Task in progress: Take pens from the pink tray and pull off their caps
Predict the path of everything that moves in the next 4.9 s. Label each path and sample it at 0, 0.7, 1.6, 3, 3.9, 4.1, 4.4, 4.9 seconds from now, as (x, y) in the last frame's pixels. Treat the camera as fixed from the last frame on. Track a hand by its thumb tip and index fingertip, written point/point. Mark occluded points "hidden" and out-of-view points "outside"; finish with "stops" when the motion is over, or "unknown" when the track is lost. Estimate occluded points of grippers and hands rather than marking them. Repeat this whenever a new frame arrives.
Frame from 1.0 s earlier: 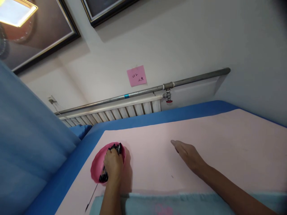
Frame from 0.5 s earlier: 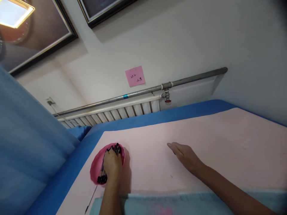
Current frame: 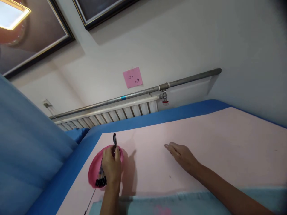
black gel pen: (114, 148) (152, 161) (158, 167) (157, 164) (158, 160) (159, 159) (159, 161) (162, 170)
clear pen cap with black clip: (115, 139) (145, 155) (141, 162) (140, 163) (134, 159) (136, 162) (142, 166) hidden
left hand: (118, 147)/(117, 147) (140, 148)/(142, 148) (143, 149)/(146, 149) (142, 149)/(144, 148) (136, 147)/(137, 146) (139, 150)/(139, 148) (146, 151)/(146, 151) unknown
right hand: (166, 145)/(174, 154) (157, 165)/(156, 169) (158, 163)/(156, 169) (157, 160)/(156, 166) (159, 161)/(160, 160) (159, 160)/(160, 160) (159, 161)/(159, 161) (159, 166)/(159, 168)

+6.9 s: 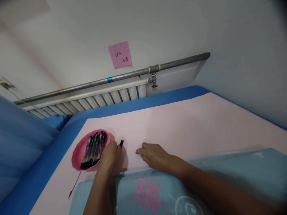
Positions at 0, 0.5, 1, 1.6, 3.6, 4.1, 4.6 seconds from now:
black gel pen: (120, 147) (121, 148) (120, 154) (122, 152) hidden (115, 158) (115, 158)
left hand: (120, 147)/(118, 149) (121, 147)/(118, 153) (121, 143)/(121, 147) (126, 144)/(126, 149) unknown
right hand: (143, 154)/(139, 155) (143, 155)/(140, 156) (143, 154)/(138, 153) (142, 154)/(138, 152) (125, 150)/(121, 148) (128, 151)/(127, 153) (130, 150)/(128, 152)

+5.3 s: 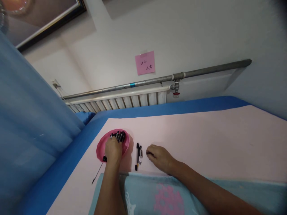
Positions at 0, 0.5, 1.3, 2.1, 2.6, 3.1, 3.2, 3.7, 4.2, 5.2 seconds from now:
black gel pen: hidden (130, 137) (146, 152) (147, 150) (150, 150) (149, 150) (149, 149) (149, 149) (155, 144) (140, 159)
clear pen cap with black clip: hidden (127, 126) (123, 139) hidden hidden hidden hidden (121, 139) (111, 139) (123, 140)
thin pen ink refill: hidden hidden hidden hidden hidden hidden hidden (134, 140) (123, 138) (135, 145)
left hand: (119, 142)/(117, 140) (130, 135)/(130, 136) (125, 130)/(126, 131) (136, 134)/(137, 133) (136, 134)/(137, 133) (136, 133)/(137, 132) (135, 133)/(135, 132) (120, 130)/(121, 132) (109, 131)/(109, 134) (124, 131)/(124, 133)
right hand: (150, 153)/(147, 156) (148, 147)/(145, 149) (147, 155)/(147, 160) (147, 149)/(146, 156) (147, 149)/(147, 151) (147, 147)/(145, 152) (146, 150)/(148, 152) (149, 148)/(151, 150) (155, 143)/(154, 147) (147, 147)/(146, 151)

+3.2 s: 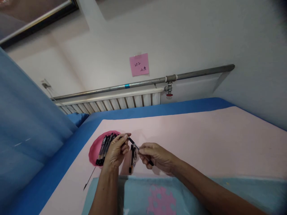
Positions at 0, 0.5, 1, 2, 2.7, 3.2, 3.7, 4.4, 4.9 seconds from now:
black gel pen: (141, 152) (141, 151) (147, 145) (133, 161) stops
clear pen cap with black clip: hidden (114, 142) (104, 141) (115, 143) hidden hidden hidden hidden (135, 148)
thin pen ink refill: hidden (127, 142) (117, 141) (129, 146) (141, 152) (138, 158) (138, 157) (137, 157) (136, 159)
small silver pen tip: (128, 137) hidden hidden hidden hidden hidden hidden hidden (141, 149)
left hand: (128, 135)/(129, 134) (113, 132)/(114, 134) (102, 134)/(102, 136) (117, 133)/(117, 135) (120, 134)/(120, 135) (121, 134)/(121, 135) (126, 136)/(125, 136) (128, 136)/(127, 138) (142, 147)/(139, 151)
right hand: (139, 152)/(140, 153) (142, 149)/(143, 152) (148, 144)/(148, 148) (140, 149)/(139, 152) (145, 161)/(142, 155) (140, 164)/(138, 161) (140, 164)/(139, 164) (140, 163)/(139, 163) (142, 153)/(140, 150)

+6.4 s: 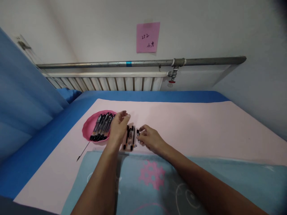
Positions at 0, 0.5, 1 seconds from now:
left hand: (131, 115)/(128, 112) (109, 111)/(108, 110) (103, 123)/(103, 123)

